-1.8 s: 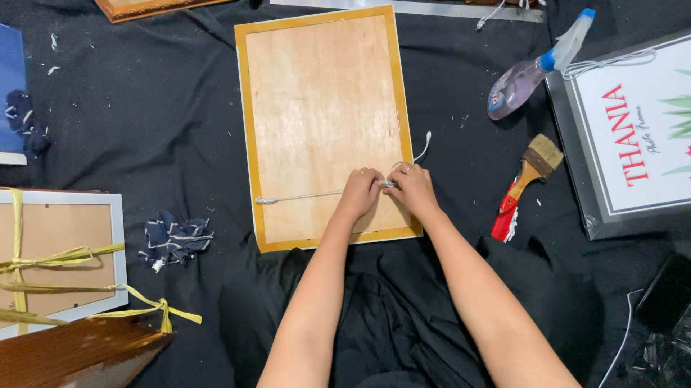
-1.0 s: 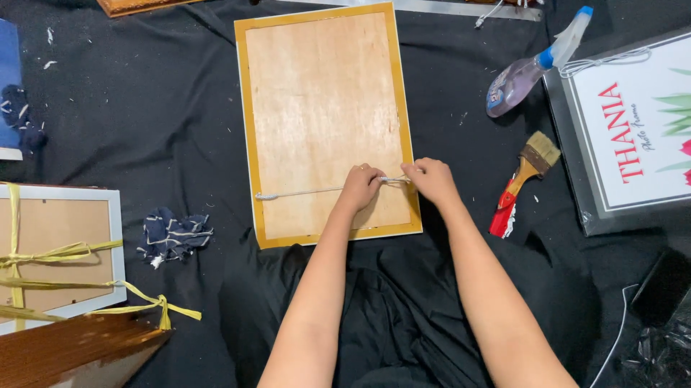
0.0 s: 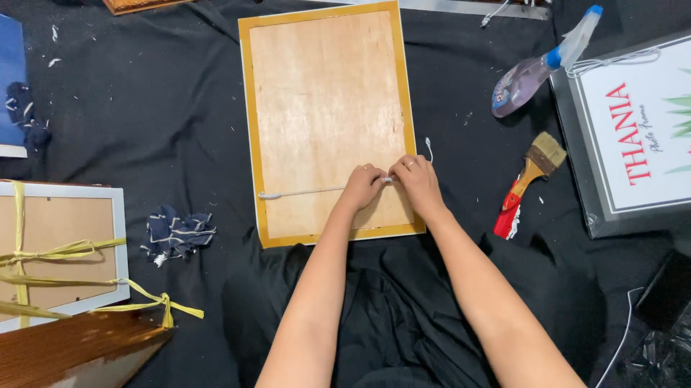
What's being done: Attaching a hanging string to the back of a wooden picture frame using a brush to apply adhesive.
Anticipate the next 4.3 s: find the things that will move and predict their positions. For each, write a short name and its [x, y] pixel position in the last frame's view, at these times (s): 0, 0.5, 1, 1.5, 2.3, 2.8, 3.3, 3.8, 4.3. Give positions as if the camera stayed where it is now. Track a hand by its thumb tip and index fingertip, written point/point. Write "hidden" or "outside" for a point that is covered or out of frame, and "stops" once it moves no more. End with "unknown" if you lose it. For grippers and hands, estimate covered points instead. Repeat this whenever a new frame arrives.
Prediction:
right hand: [389, 176]/[394, 176] [391, 176]/[393, 176] [393, 188]/[396, 183] [395, 180]/[400, 177] [401, 185]/[405, 166] [394, 180]/[397, 179] [392, 176]/[397, 174] [391, 193]/[397, 183] [394, 181]/[401, 179]

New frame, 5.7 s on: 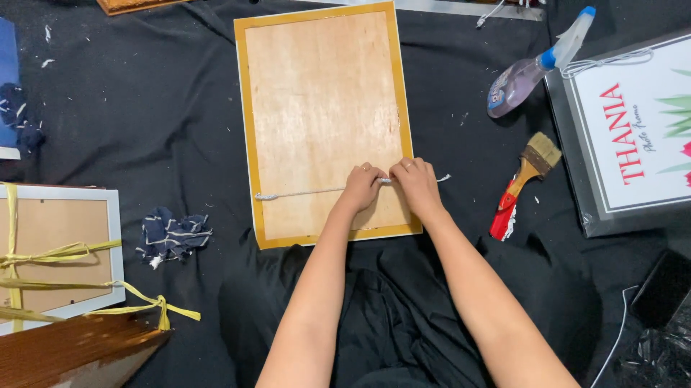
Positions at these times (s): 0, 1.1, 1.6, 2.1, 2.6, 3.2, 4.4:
right hand: [390, 180]/[394, 179] [394, 185]/[396, 182] [399, 180]/[402, 186] [397, 175]/[399, 172] [394, 177]/[395, 178] [395, 195]/[400, 185] [405, 188]/[411, 188]

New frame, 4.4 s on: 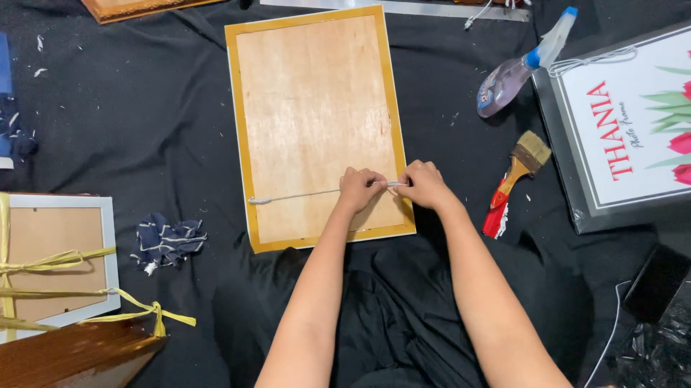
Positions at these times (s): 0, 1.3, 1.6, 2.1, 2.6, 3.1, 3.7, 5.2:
right hand: [399, 190]/[406, 190] [388, 181]/[392, 178] [387, 181]/[392, 179] [388, 197]/[393, 186] [394, 185]/[395, 183] [405, 176]/[415, 186] [394, 186]/[396, 184] [392, 187]/[392, 183]

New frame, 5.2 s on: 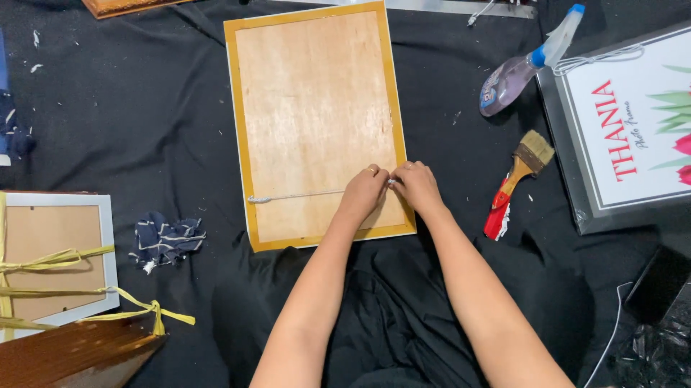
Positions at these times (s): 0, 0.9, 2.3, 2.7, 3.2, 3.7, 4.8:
right hand: [394, 186]/[395, 183] [400, 173]/[403, 176] [394, 192]/[395, 181] [396, 186]/[395, 183] [399, 174]/[402, 179] [398, 181]/[399, 167] [397, 184]/[397, 182]

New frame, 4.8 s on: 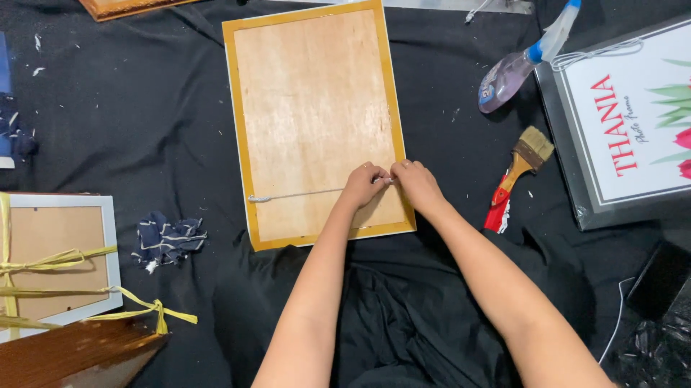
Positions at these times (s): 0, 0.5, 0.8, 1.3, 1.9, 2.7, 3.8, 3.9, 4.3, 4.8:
right hand: [397, 180]/[396, 178] [394, 178]/[398, 174] [392, 177]/[397, 177] [387, 196]/[395, 182] [390, 178]/[397, 174] [399, 182]/[397, 179] [394, 178]/[395, 178] [400, 177]/[398, 179] [389, 191]/[395, 181] [396, 180]/[399, 179]

